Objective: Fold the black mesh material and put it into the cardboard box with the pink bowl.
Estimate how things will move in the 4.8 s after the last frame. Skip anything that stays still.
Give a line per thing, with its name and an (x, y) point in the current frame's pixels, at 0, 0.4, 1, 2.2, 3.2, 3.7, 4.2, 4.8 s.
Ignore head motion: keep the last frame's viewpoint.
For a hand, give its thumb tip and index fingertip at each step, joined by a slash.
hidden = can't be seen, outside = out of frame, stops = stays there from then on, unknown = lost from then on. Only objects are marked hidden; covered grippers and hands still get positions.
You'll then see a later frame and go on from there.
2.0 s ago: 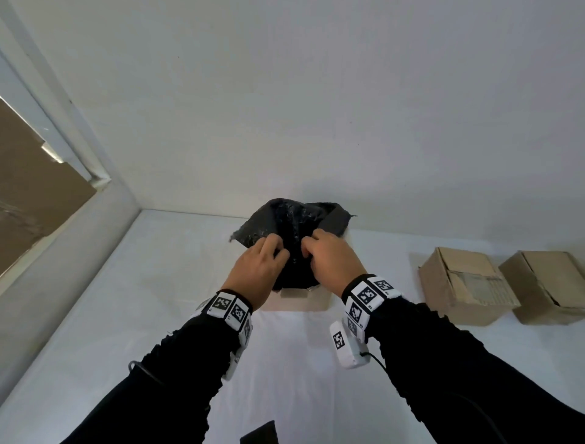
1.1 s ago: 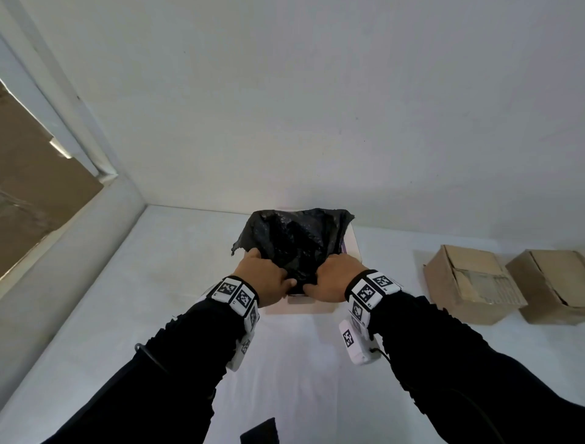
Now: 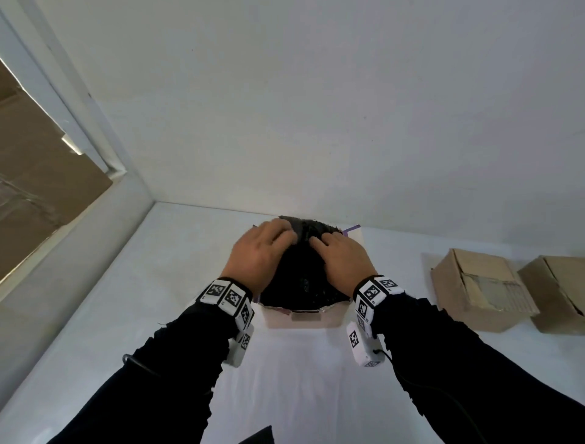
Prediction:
left hand: (285, 246)/(291, 239) (278, 260)/(278, 258) (275, 262)/(280, 255) (264, 277)/(271, 270) (294, 302)/(271, 280) (284, 279)/(274, 268) (283, 274)/(286, 249) (280, 283)/(282, 255)
right hand: (328, 266)/(315, 246) (332, 267)/(329, 265) (317, 262)/(308, 250) (283, 288)/(280, 277) (312, 303)/(328, 309) (322, 275)/(322, 275) (319, 270)/(326, 259) (309, 271)/(320, 250)

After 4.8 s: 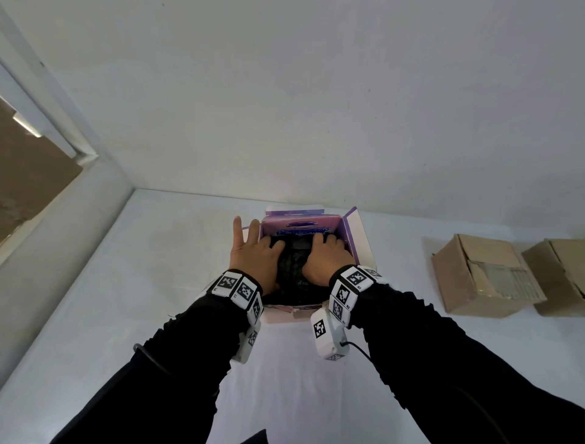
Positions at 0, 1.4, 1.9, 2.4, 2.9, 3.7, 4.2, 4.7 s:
left hand: (277, 277)/(278, 246) (271, 306)/(265, 267) (274, 305)/(282, 286) (269, 309)/(273, 310) (289, 309)/(277, 303) (272, 269)/(276, 232) (277, 250)/(277, 251) (287, 261)/(297, 238)
right hand: (308, 264)/(319, 239) (277, 294)/(268, 271) (293, 300)/(299, 301) (314, 315)/(339, 305) (324, 291)/(339, 293) (339, 271)/(328, 246) (334, 270)/(319, 238) (322, 269)/(306, 235)

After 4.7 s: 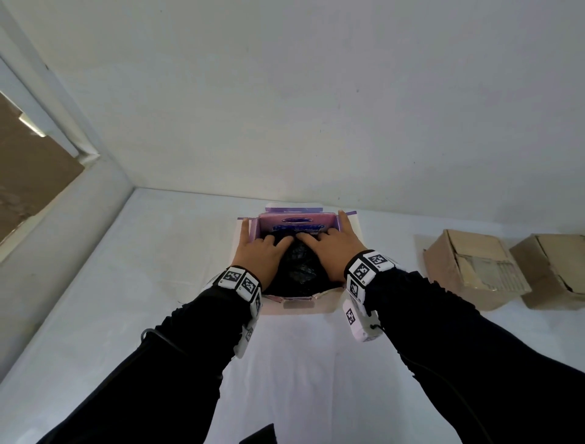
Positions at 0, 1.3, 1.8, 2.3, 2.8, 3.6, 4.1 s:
cardboard box with purple printed interior: (299, 265) (298, 266) (294, 267) (300, 274) (295, 282) (296, 276) (296, 275)
left hand: (280, 255)/(291, 233) (256, 265)/(258, 237) (253, 267)/(255, 243) (241, 261)/(254, 254) (257, 273)/(252, 275) (257, 298)/(251, 292) (260, 308)/(262, 302)
right hand: (314, 263)/(299, 230) (327, 227)/(333, 226) (324, 218)/(324, 215) (343, 239)/(328, 226) (350, 279)/(345, 272) (348, 294)/(344, 292) (308, 317)/(311, 312)

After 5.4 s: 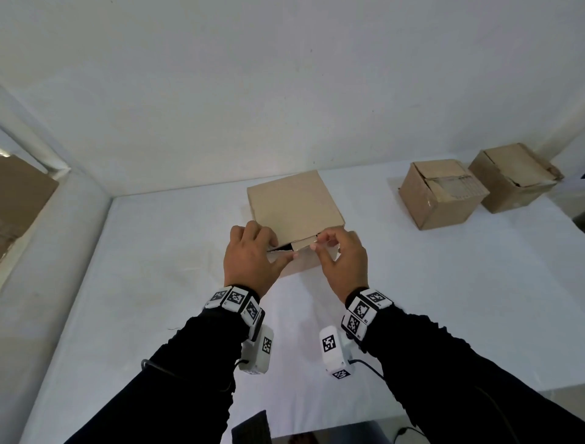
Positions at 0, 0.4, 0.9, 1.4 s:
cardboard box with purple printed interior: (295, 224) (293, 218) (301, 201) (304, 202)
left hand: (297, 254)/(273, 247) (285, 238)/(268, 226) (280, 224)/(277, 211) (289, 247)/(279, 217)
right hand: (314, 245)/(320, 239) (312, 235)/(318, 218) (333, 219)/(329, 203) (339, 241)/(333, 207)

